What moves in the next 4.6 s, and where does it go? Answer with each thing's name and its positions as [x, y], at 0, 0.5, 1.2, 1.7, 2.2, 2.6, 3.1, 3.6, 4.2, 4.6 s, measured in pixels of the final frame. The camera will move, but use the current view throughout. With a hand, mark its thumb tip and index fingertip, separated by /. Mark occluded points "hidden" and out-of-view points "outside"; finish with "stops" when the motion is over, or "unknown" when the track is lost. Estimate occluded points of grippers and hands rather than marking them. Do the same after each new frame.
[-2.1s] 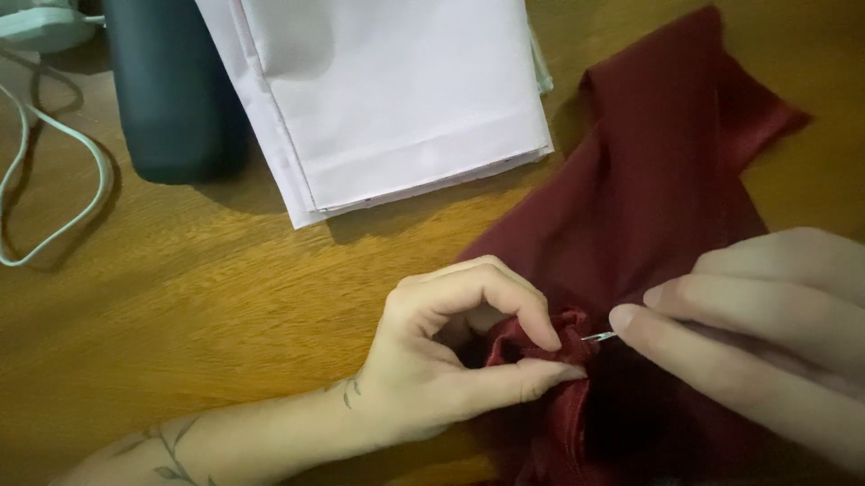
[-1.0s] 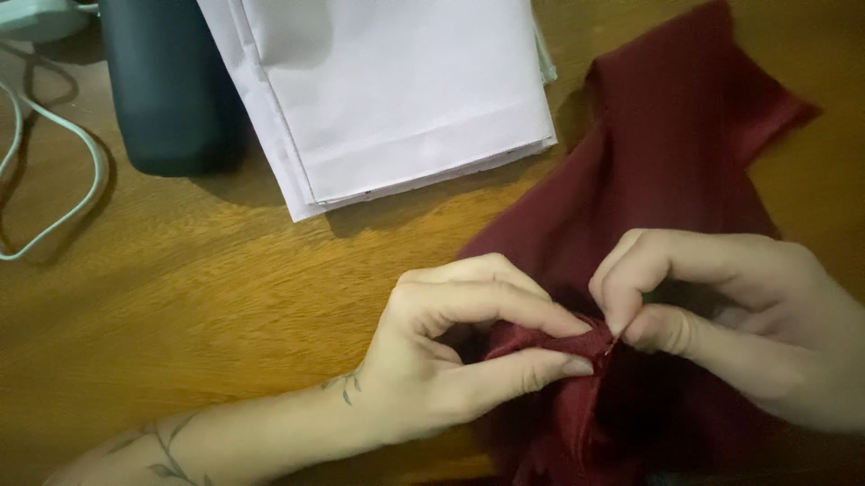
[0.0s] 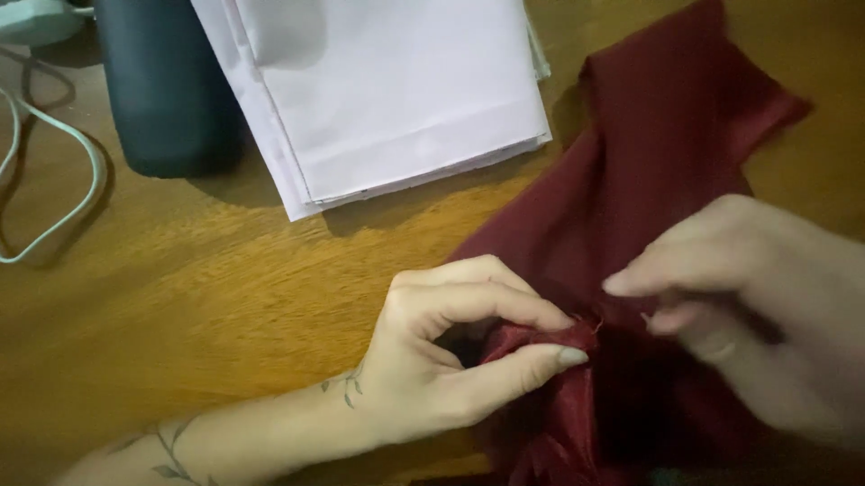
burgundy satin fabric: [632, 254] [639, 260] [635, 257] [637, 255] [626, 256] [628, 264] [623, 270] [643, 270] [649, 269] [650, 273]
small metal seam ripper: [649, 321] [669, 391] [656, 337] [640, 363] hidden hidden hidden [707, 430] [703, 443] [682, 439]
left hand: [580, 360]/[572, 333] [587, 374]/[587, 342] [576, 366]/[540, 314] [621, 399]/[581, 324] [574, 351]/[593, 337] [572, 353]/[590, 343] [566, 355]/[585, 343] [584, 370]/[583, 354] [580, 362]/[580, 360] [586, 361]/[584, 366]
right hand: [667, 318]/[622, 282] [669, 302]/[615, 336] [607, 353]/[572, 294] [612, 346]/[603, 319] [639, 317]/[627, 345] [660, 319]/[659, 351] [637, 317]/[650, 348] [643, 384]/[601, 351] [646, 381]/[599, 349] [645, 374]/[616, 345]

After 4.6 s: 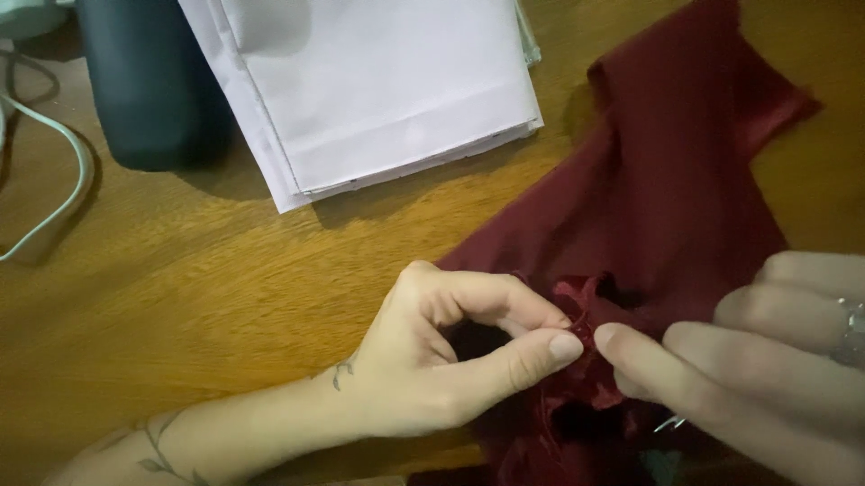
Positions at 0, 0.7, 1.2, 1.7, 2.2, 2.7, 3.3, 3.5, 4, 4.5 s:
burgundy satin fabric: [638, 257] [641, 257] [685, 276] [680, 271] [655, 255] [639, 245] [637, 248] [626, 248] stops
small metal seam ripper: [672, 423] hidden hidden hidden [710, 364] [690, 338] [755, 315] [753, 329] [749, 357] [746, 385]
left hand: [574, 347]/[573, 353] [565, 332]/[564, 332] [569, 335]/[561, 342] [570, 337]/[566, 336] [573, 332]/[554, 294] [583, 351]/[578, 342] [578, 360]/[577, 346] [554, 339]/[552, 345] [563, 360]/[533, 352] [566, 369]/[477, 364]
right hand: [635, 359]/[605, 330] [708, 179]/[742, 195] unknown

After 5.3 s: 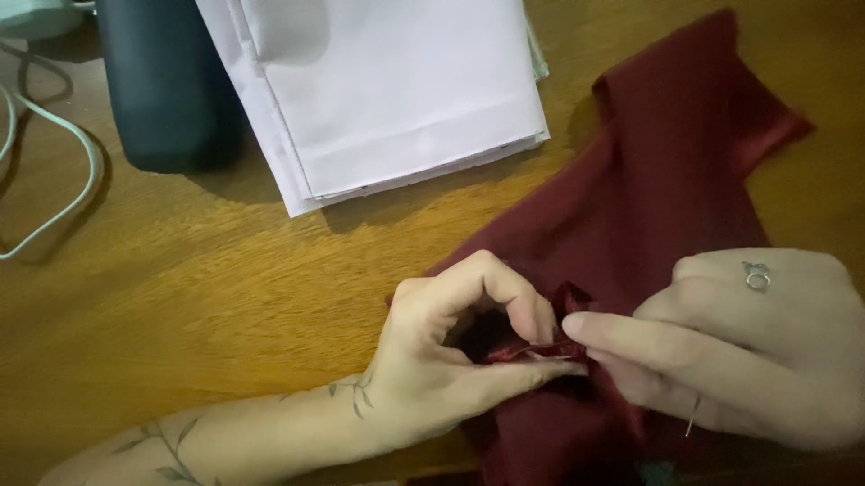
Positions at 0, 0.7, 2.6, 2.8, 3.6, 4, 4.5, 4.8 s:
small metal seam ripper: [693, 413] [784, 412] hidden hidden hidden hidden hidden [779, 397]
left hand: [572, 372]/[525, 336] [580, 376]/[521, 339] [577, 374]/[555, 318] [582, 374]/[562, 322] [573, 368]/[542, 345] [573, 374]/[558, 358] [584, 393]/[551, 380] [563, 423]/[577, 296]
right hand: [606, 357]/[572, 324] [654, 321]/[644, 315] unknown

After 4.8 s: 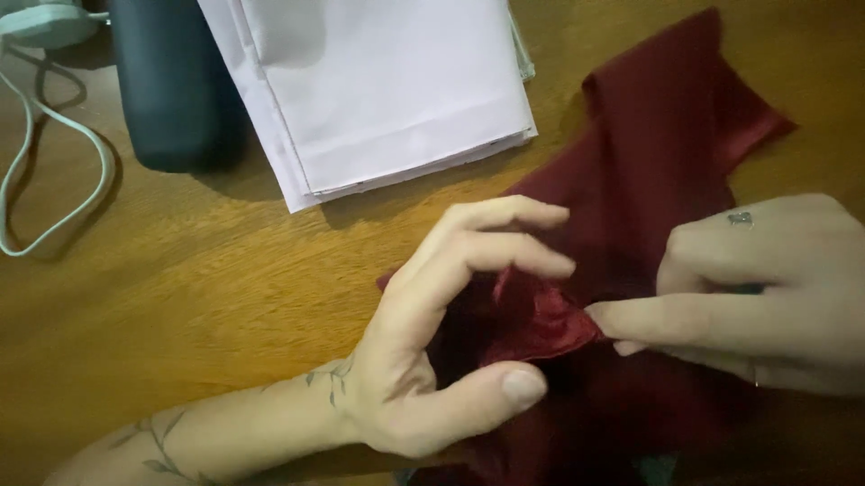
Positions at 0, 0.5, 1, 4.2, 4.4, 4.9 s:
small metal seam ripper: [754, 374] [782, 387] [759, 345] [601, 345] [590, 344] [608, 338]
left hand: [538, 389]/[554, 273] [567, 362]/[558, 318] [545, 316]/[562, 311] [560, 349]/[566, 314] [556, 348]/[563, 315] [551, 338]/[553, 305]
right hand: [637, 326]/[591, 322] [640, 341]/[605, 307] [622, 313]/[610, 295] [621, 355]/[677, 387] [617, 352]/[601, 340] [630, 330]/[638, 354]

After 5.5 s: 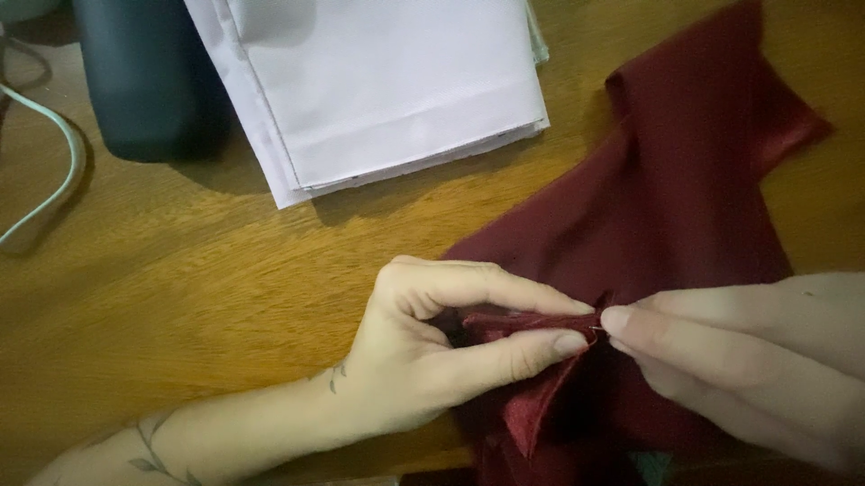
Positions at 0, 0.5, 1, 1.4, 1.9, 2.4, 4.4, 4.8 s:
right hand: [658, 356]/[614, 314] [683, 403]/[611, 343] [692, 418]/[620, 342] [691, 420]/[619, 349] [702, 368]/[621, 318] [636, 377]/[631, 340] unknown

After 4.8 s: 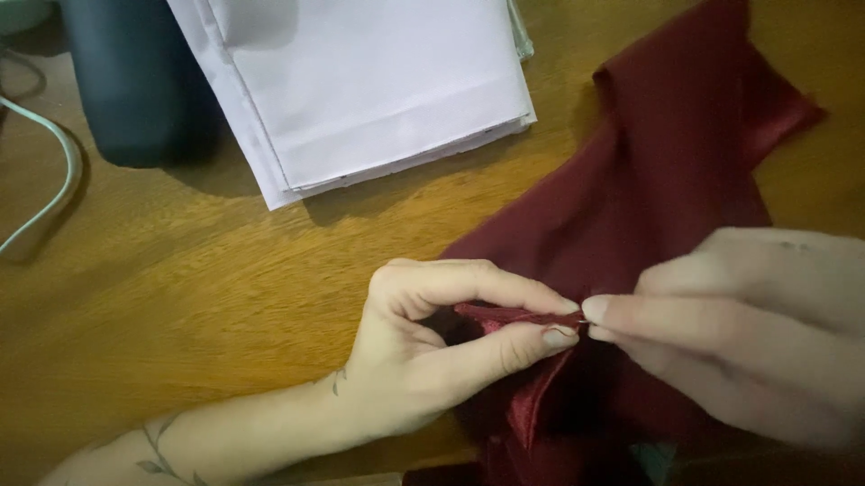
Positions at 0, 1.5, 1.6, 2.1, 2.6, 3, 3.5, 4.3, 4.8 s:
burgundy satin fabric: [635, 251] [624, 252] [623, 252] [640, 259] [672, 285] [672, 283] [650, 272] stops
left hand: [561, 346]/[566, 311] [575, 351]/[560, 348] [576, 347]/[556, 343] [551, 312]/[547, 292] [551, 315]/[558, 292] [594, 399]/[524, 313] [545, 357]/[526, 362] [499, 291]/[479, 310] [576, 361]/[562, 287]
right hand: [601, 320]/[584, 303] [635, 295]/[592, 318] [615, 289]/[595, 324] [638, 266]/[627, 264] [678, 200]/[662, 166] [604, 330]/[586, 301] [590, 379]/[639, 380] [622, 325]/[599, 285] [584, 346]/[591, 325]

